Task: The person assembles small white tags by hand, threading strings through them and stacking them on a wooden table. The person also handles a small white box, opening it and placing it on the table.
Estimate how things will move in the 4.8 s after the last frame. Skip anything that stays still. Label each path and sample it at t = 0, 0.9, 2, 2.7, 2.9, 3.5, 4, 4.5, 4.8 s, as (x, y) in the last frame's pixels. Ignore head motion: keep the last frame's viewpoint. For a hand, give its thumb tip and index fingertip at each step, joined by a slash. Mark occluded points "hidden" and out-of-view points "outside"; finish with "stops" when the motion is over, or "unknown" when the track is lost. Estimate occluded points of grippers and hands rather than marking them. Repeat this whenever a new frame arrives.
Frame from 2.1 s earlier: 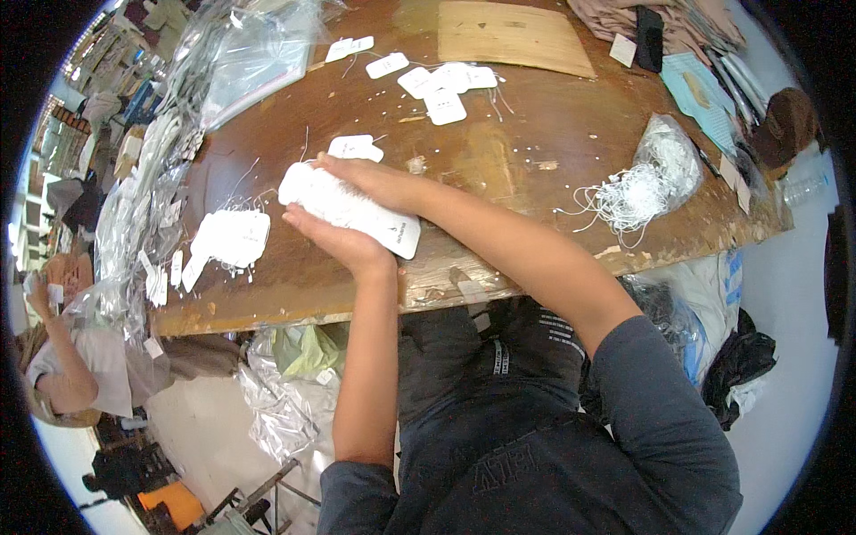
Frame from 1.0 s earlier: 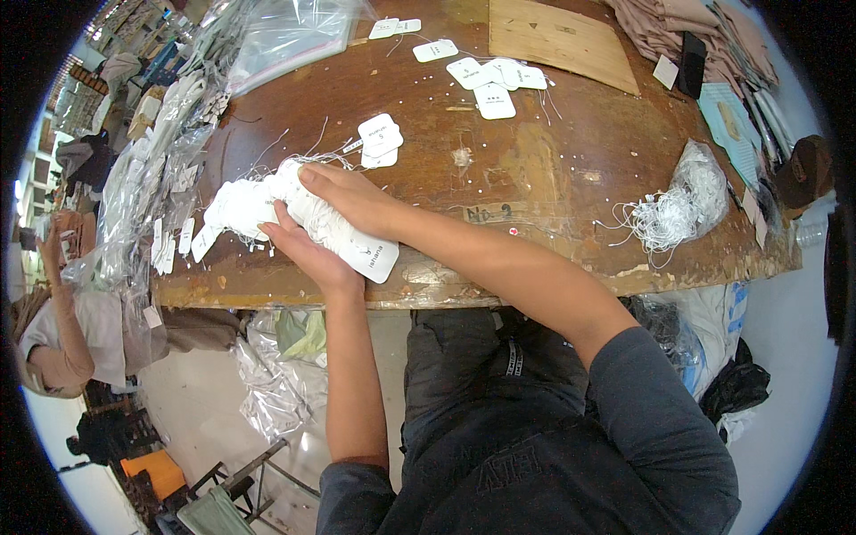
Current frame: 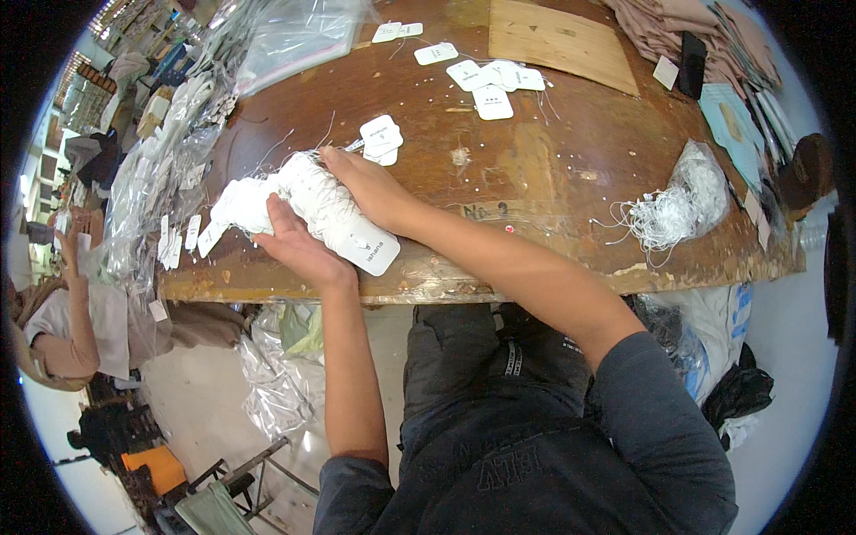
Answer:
left hand: (251, 235)/(271, 197) (263, 222)/(291, 187) (259, 229)/(288, 190) (275, 232)/(298, 199) (274, 237)/(296, 198) (275, 234)/(298, 192) (276, 223)/(303, 193) (265, 141)/(268, 138) (296, 130)/(292, 152)
right hand: (328, 152)/(318, 167) (323, 172)/(319, 171) (334, 155)/(304, 171) (334, 179)/(352, 202) (332, 178)/(347, 198) (332, 179)/(348, 203) (334, 175)/(336, 164) (364, 238)/(344, 193) (375, 260)/(356, 236)

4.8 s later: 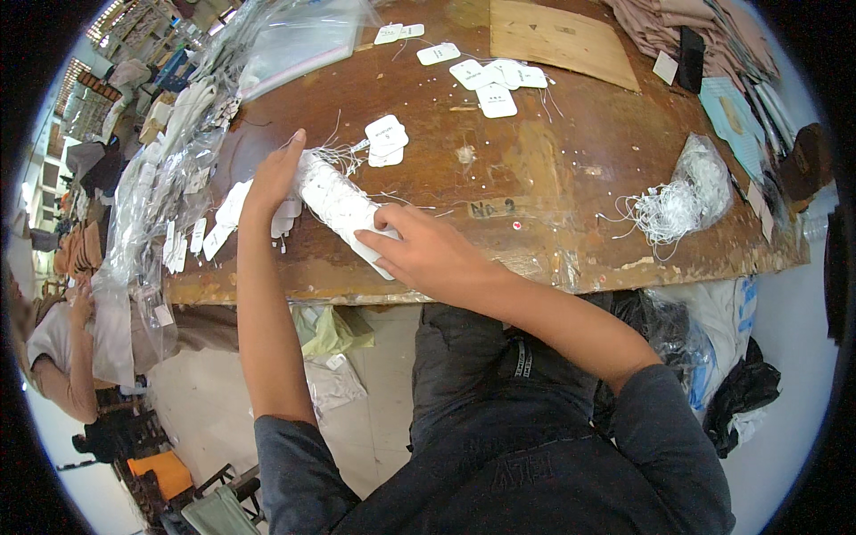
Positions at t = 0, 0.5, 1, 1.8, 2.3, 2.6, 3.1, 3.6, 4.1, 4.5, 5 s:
long stack of white stringed tags: (344, 209) (339, 205) (337, 198) (336, 203) (341, 202) (354, 174) stops
bunch of white tags: (496, 82) (496, 82) (496, 82) (496, 82) (496, 82) (496, 82) (494, 81) (492, 88) (514, 108) (523, 113) (536, 101)
left hand: (300, 132)/(297, 154) (310, 131)/(306, 150) (254, 140)/(264, 136) (278, 208)/(305, 179) (273, 213)/(281, 189) (433, 114)/(401, 86) (440, 65)/(422, 54) (461, 73)/(429, 56) (493, 102)/(482, 82) (505, 107)/(487, 78) (523, 96)/(523, 90)
right hand: (383, 259)/(363, 235) (369, 249)/(349, 225) (370, 253)/(349, 218) (339, 162)/(324, 177) (343, 165)/(351, 149) (456, 114)/(474, 84) (503, 102)/(518, 81) (512, 105)/(529, 92) (530, 117)/(551, 100) (544, 111)/(552, 79) (547, 86)/(550, 73)

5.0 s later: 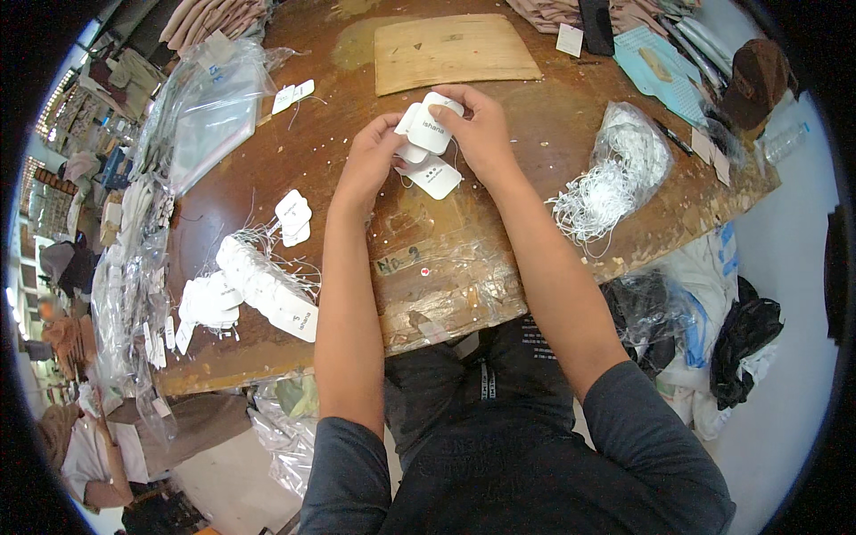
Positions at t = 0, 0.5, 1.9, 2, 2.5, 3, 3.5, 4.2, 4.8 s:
bunch of white tags: (425, 131) (366, 138) (359, 153) (366, 152) (399, 146) (369, 147) (355, 142) (405, 150) (407, 155)
left hand: (410, 131)/(412, 122) (353, 125)/(358, 118) (358, 121)/(361, 121) (373, 120)/(374, 122) (396, 128)/(391, 123) (364, 129)/(366, 118) (335, 136)/(345, 115) (410, 128)/(404, 129) (422, 144)/(408, 118)
right hand: (432, 111)/(434, 95) (410, 133)/(429, 118) (425, 111)/(441, 97) (425, 107)/(435, 96) (399, 141)/(402, 121) (440, 97)/(440, 107) (444, 99)/(451, 92) (426, 114)/(419, 105) (418, 123)/(414, 116)

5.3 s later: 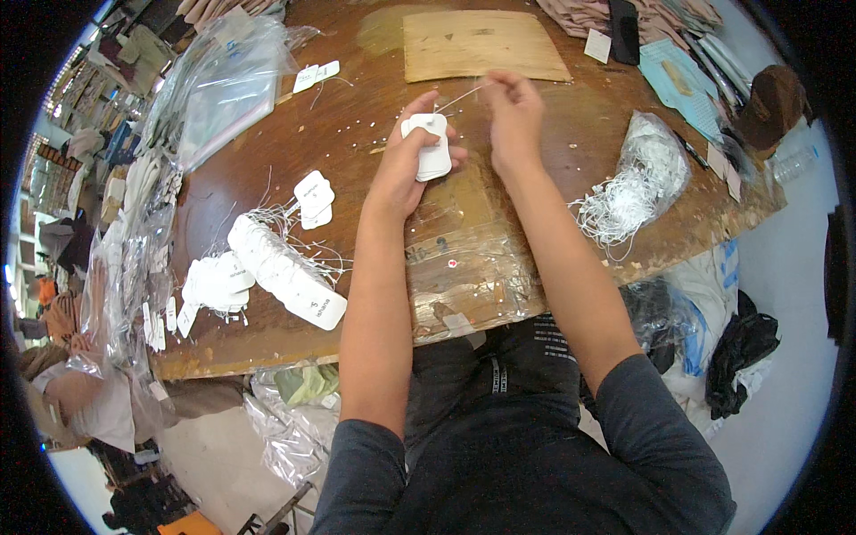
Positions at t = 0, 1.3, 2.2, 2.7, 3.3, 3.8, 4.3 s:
bunch of white tags: (428, 146) (344, 134) (299, 64) (415, 128) (403, 133) (394, 137) (444, 144)
pair of white tags: (316, 75) (395, 115) (468, 109) (459, 125) (484, 160) (487, 125) (465, 137)
clear plastic bag: (238, 94) (238, 94) (294, 89) (280, 104) stops
left hand: (437, 135)/(436, 99) (354, 116)/(346, 116) (318, 53)/(311, 53) (434, 94)/(430, 95) (396, 104)/(400, 92) (398, 111)/(384, 106) (458, 126)/(451, 106)
right hand: (476, 84)/(479, 79) (409, 135)/(404, 110) (468, 123)/(473, 92) (454, 127)/(453, 124) (453, 137)/(456, 146) (491, 105)/(484, 94) (465, 124)/(454, 114)

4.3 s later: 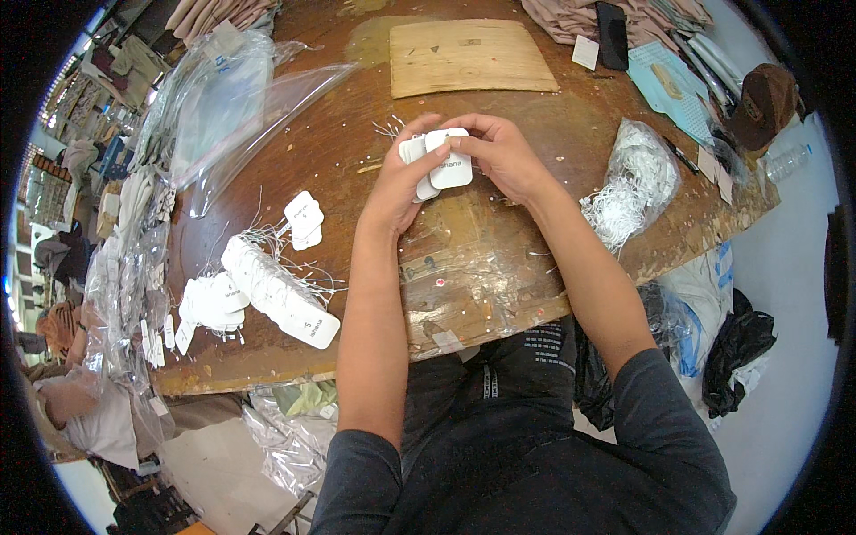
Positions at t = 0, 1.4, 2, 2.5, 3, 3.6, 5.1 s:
bunch of white tags: (431, 162) (382, 172) (415, 175) (429, 169) (425, 187) (419, 181) (315, 322)
left hand: (444, 144)/(437, 122) (385, 153)/(390, 119) (435, 167)/(413, 129) (448, 175)/(426, 134) (437, 171)/(442, 144) (430, 172)/(408, 124) (320, 342)/(287, 324)
right hand: (450, 141)/(440, 131) (459, 119)/(452, 127) (430, 150)/(434, 155) (436, 149)/(432, 156) (494, 94)/(490, 91) (422, 210)/(400, 143) (323, 320)/(303, 288)

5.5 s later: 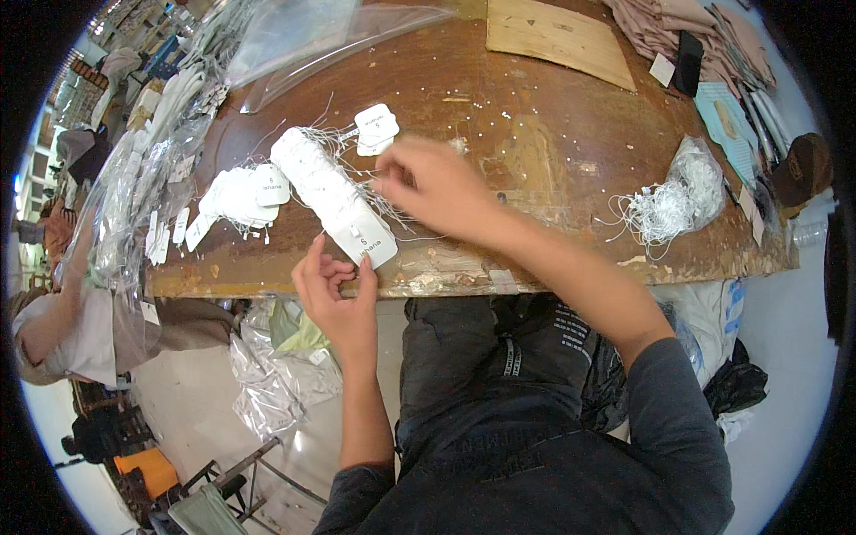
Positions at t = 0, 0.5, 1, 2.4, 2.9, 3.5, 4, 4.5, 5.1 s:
small pile of white tags: (376, 128) (381, 142) (387, 145) (482, 99) (409, 233) (375, 247) (377, 249) hidden hidden
left hand: (365, 264)/(321, 235) (365, 273)/(329, 253) (382, 261)/(368, 245) (379, 262)/(374, 249) (397, 266)/(371, 235) (374, 272)/(344, 249) (353, 268)/(322, 249) (230, 179)/(255, 158) (240, 153)/(265, 145)
right hand: (386, 191)/(382, 165) (405, 136)/(380, 133) (405, 160)/(390, 127) (487, 95)/(482, 104) (413, 235)/(421, 234) (394, 251)/(397, 221) (387, 227)/(397, 184) (329, 97)/(325, 110) (313, 94)/(316, 102)

